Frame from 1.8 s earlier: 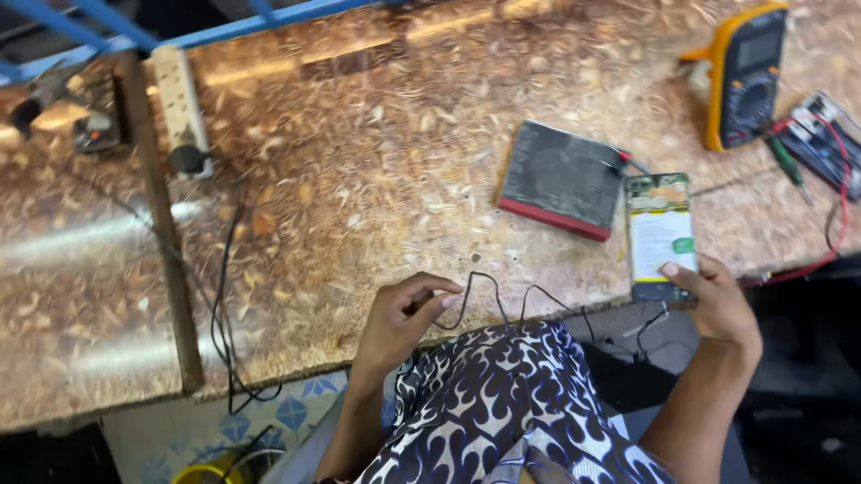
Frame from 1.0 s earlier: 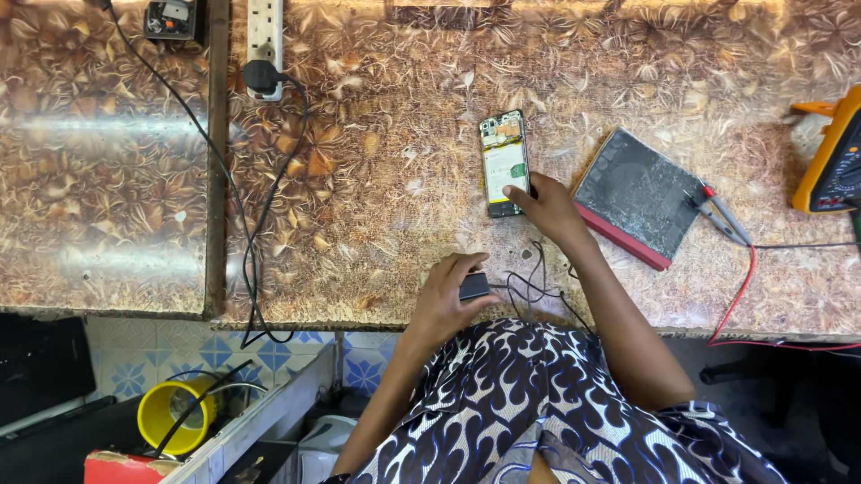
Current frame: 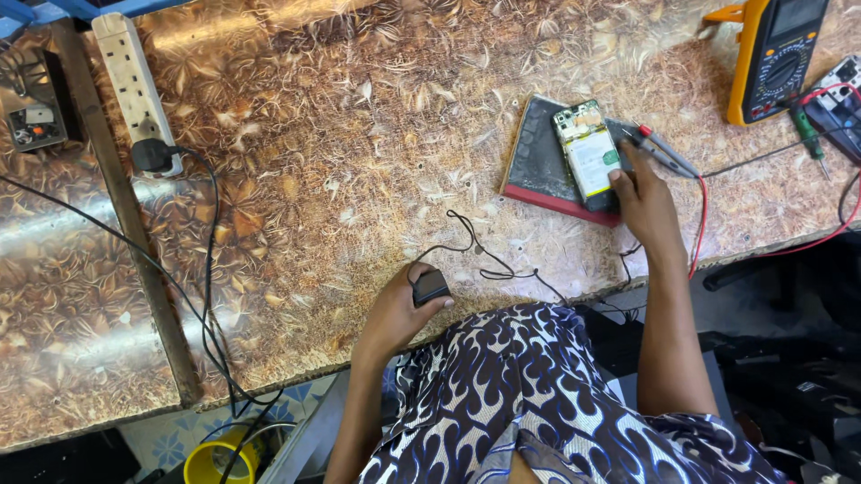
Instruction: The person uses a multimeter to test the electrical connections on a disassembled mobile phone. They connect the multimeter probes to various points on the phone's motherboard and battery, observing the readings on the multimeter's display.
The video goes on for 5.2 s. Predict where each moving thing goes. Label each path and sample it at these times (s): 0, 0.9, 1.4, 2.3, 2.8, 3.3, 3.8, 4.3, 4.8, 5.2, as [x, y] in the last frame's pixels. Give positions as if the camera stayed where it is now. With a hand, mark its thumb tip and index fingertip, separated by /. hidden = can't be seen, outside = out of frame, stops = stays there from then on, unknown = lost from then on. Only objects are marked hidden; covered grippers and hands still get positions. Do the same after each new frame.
opened phone with exposed battery: [589, 155] [411, 206] [400, 208] [489, 169] [504, 156] [491, 162] stops
black power adapter: [430, 286] [326, 260] [353, 260] [360, 266] [188, 194] [191, 130] [224, 151] [236, 154] [59, 68] [72, 76]
black notebook with red spine: [552, 161] [485, 163] [488, 169] stops
thin black adapter wire: [484, 255] [393, 216] [384, 216] [453, 223] [397, 236] [381, 234] [390, 257] [393, 258] [373, 213] [376, 201]
left hand: [450, 309]/[436, 277] [329, 247]/[317, 239] [351, 250]/[377, 233] [337, 263]/[361, 255] [258, 217]/[234, 178] [246, 153]/[211, 159] [274, 220]/[267, 167] [299, 187]/[279, 129] [115, 77]/[52, 34] [92, 89]/[47, 37]
right hand: [615, 173]/[620, 144] [471, 223]/[449, 191] [437, 248]/[430, 208] [513, 191]/[512, 202] [517, 174]/[526, 168] [506, 185]/[520, 178] [507, 185]/[522, 179] [521, 196]/[525, 187] [564, 209]/[550, 178] [565, 213]/[552, 179]

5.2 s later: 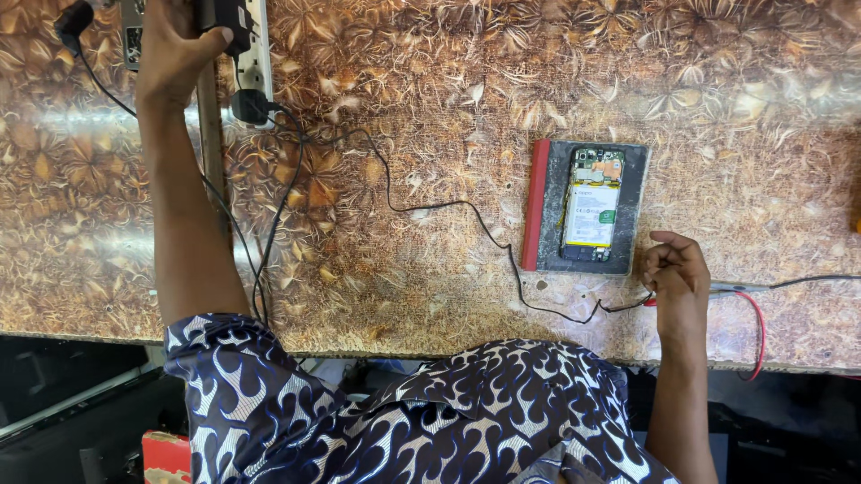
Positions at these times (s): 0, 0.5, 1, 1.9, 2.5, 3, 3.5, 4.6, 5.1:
black power adapter: [226, 23] [241, 26] [233, 16] [305, 48] [305, 48] [305, 48] [305, 48] [305, 48] hidden
orange digital multimeter: [857, 218] [857, 218] [857, 218] outside [786, 164] [768, 161] stops
red-tipped multimeter probe: [652, 302] [652, 302] [652, 302] [652, 302] [714, 298] [743, 359] [708, 367] [661, 237] [653, 227]
black-tipped multimeter probe: [730, 286] [730, 286] [730, 286] [730, 286] [715, 319] [701, 348] [674, 370] [538, 232] [547, 243]
left hand: [227, 30]/outside [249, 53]/outside [249, 47]/outside [691, 315]/[723, 305] [675, 307]/[693, 295] [698, 348]/[706, 339] [674, 360]/[682, 351] [594, 202]/[598, 188] [595, 203]/[600, 191]
right hand: [657, 277]/[656, 239] [658, 278]/[657, 239] [681, 267]/[693, 236] outside [754, 205]/[857, 177] [753, 353]/[723, 339] [677, 371]/[688, 343] [641, 215]/[639, 200] [628, 203]/[628, 197]

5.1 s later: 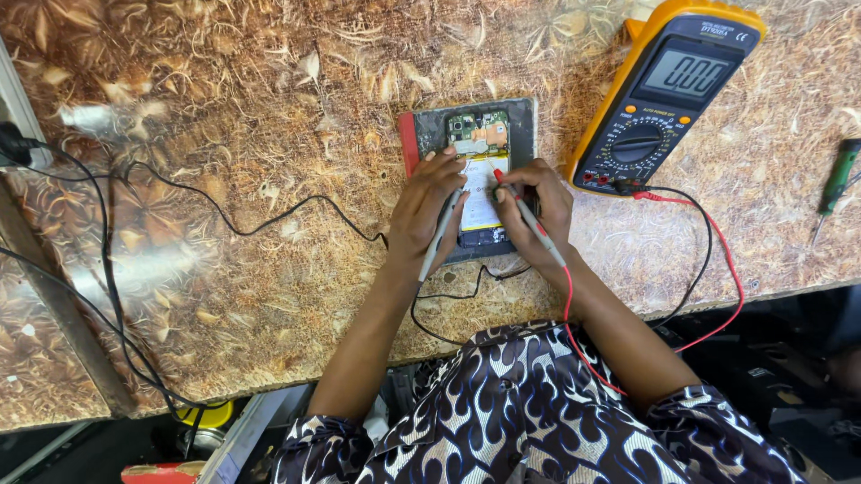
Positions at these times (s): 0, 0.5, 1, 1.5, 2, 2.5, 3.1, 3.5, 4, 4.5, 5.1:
red-tipped multimeter probe: [530, 218] [534, 218] [533, 221] [535, 220] [537, 220] [535, 216] [532, 212] [532, 213] [533, 215] [512, 252] [469, 258]
black-tipped multimeter probe: [440, 235] [443, 234] [443, 235] [443, 233] [450, 232] [447, 226] [448, 222] [447, 223] [451, 226] [461, 266] [468, 256]
left hand: [467, 194]/[468, 180] [468, 192]/[469, 178] [468, 193]/[469, 180] [468, 190]/[472, 177] [472, 188]/[478, 174] [473, 180]/[475, 168] [471, 179]/[475, 167] [470, 179]/[475, 167] [471, 181]/[475, 169] [487, 227]/[500, 213] [481, 228]/[485, 187]
right hand: [504, 188]/[504, 179] [510, 185]/[508, 182] [510, 186]/[508, 183] [512, 185]/[507, 180] [511, 186]/[509, 180] [509, 183]/[505, 176] [507, 182]/[504, 175] [507, 182]/[505, 176] [508, 182]/[505, 176] [487, 240]/[490, 230] [462, 296]/[446, 290]

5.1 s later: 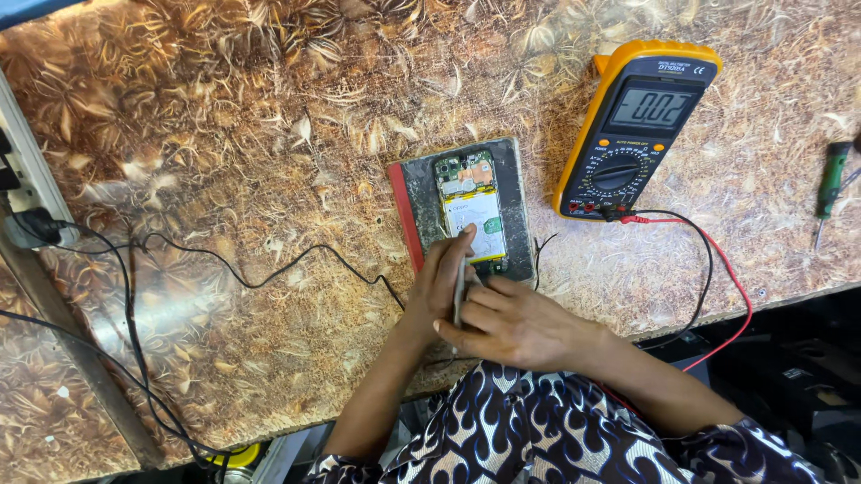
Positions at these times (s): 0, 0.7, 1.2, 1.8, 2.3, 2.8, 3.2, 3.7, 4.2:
red-tipped multimeter probe: [459, 299] [408, 310] [423, 280] [434, 273] stops
black-tipped multimeter probe: [459, 296] [565, 231] [543, 258] [514, 262] stops
left hand: [471, 266]/[470, 228] [430, 282]/[439, 234] [446, 245]/[448, 225] [450, 231]/[458, 215] stops
right hand: [458, 334]/[441, 330] [592, 239]/[556, 220] [523, 239]/[526, 194] [482, 220]/[483, 214] stops

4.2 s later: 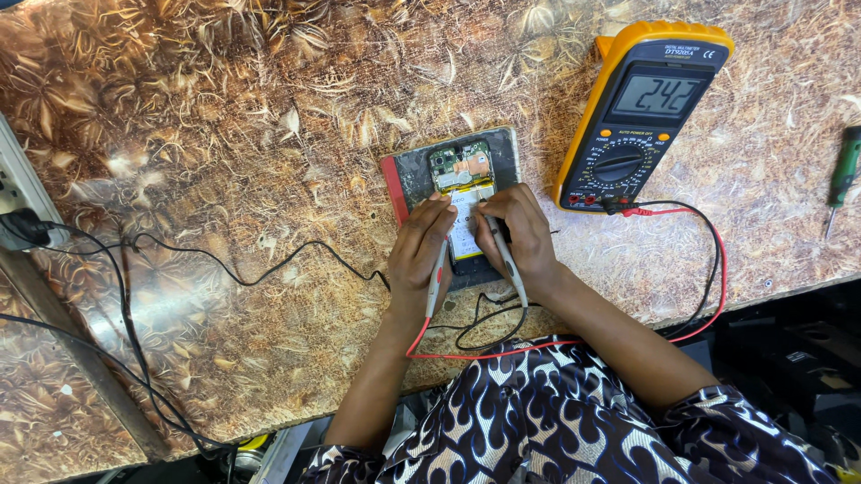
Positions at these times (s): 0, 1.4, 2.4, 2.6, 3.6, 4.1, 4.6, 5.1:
red-tipped multimeter probe: [436, 276] [434, 280] [435, 274] [436, 274] [415, 272] stops
black-tipped multimeter probe: [509, 262] [477, 234] [501, 229] [505, 231] [449, 223] [431, 212] stops
left hand: [442, 230]/[459, 210] [434, 233]/[457, 210] [439, 231]/[459, 208] [439, 230]/[459, 208] [434, 233]/[437, 213] stops
right hand: [479, 216]/[480, 210] [480, 200]/[478, 201] [483, 202]/[481, 201] [483, 204]/[482, 203] [453, 209]/[457, 209] stops

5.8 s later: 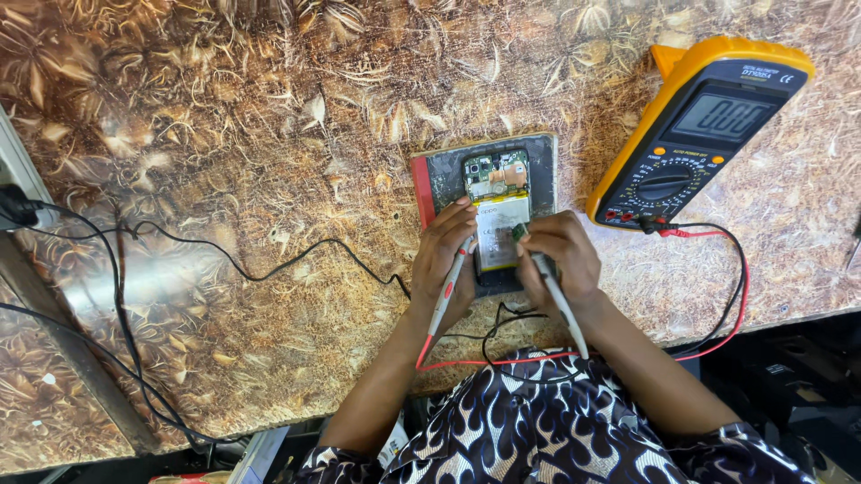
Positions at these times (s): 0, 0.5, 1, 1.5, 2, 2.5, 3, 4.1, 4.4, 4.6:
red-tipped multimeter probe: [449, 285] [447, 284] [417, 297] [343, 334] [345, 301] stops
black-tipped multimeter probe: [557, 296] [646, 351] [685, 378] [683, 371] [681, 364] stops
thin black adapter wire: [332, 241] [332, 241] [332, 241] [332, 241] [379, 277] [347, 255] [343, 265] [324, 230] [316, 219] [314, 217]
left hand: [466, 245]/[477, 224] [469, 258]/[479, 237] [444, 285]/[451, 261] [344, 311]/[334, 295] [331, 329]/[337, 303] [580, 340]/[577, 329] [560, 351]/[580, 337] [484, 281]/[478, 270] [482, 230]/[486, 219] [482, 221]/[485, 215]
right hand: [527, 241]/[526, 242] [608, 299]/[603, 278] [637, 317]/[610, 308] [590, 293]/[597, 289] [578, 322]/[590, 322] [555, 350]/[560, 344] [594, 346]/[585, 347] [551, 242]/[556, 232] [534, 217]/[536, 214] [533, 220]/[535, 219]

